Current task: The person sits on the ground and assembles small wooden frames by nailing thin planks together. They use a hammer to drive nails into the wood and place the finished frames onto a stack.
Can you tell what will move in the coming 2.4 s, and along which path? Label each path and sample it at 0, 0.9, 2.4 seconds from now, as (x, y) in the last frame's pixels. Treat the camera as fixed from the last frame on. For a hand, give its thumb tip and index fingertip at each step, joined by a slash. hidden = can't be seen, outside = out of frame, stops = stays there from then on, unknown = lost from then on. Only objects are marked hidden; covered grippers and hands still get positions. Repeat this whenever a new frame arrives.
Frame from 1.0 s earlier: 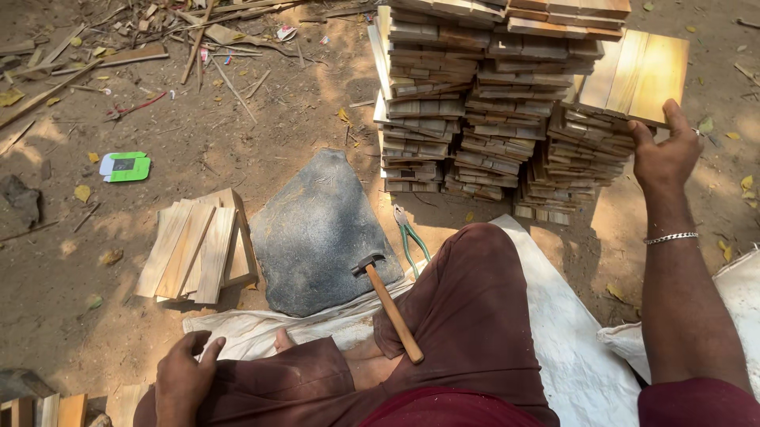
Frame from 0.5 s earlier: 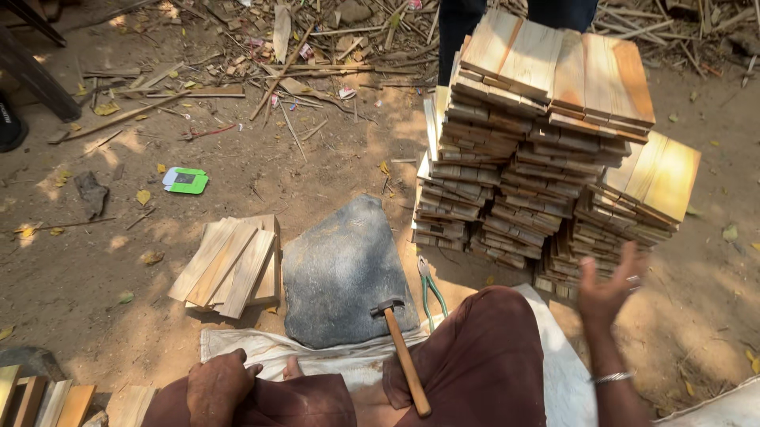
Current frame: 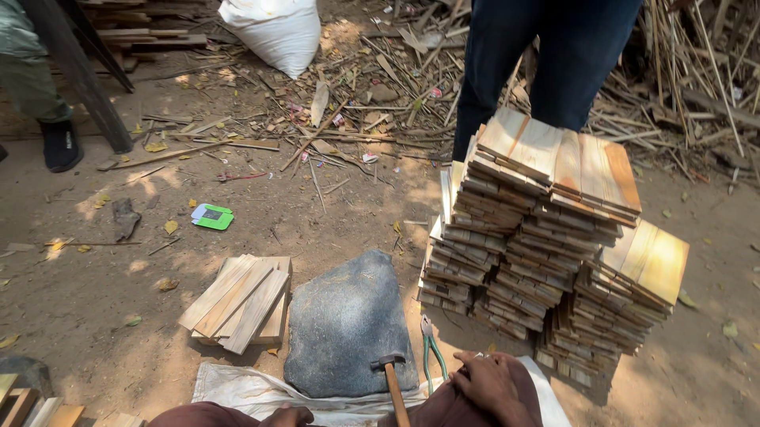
left hand: (323, 416)/(315, 403) (266, 413)/(255, 394) (180, 341)/(129, 314)
right hand: (456, 373)/(461, 352) (439, 392)/(444, 368) (394, 359)/(394, 337)

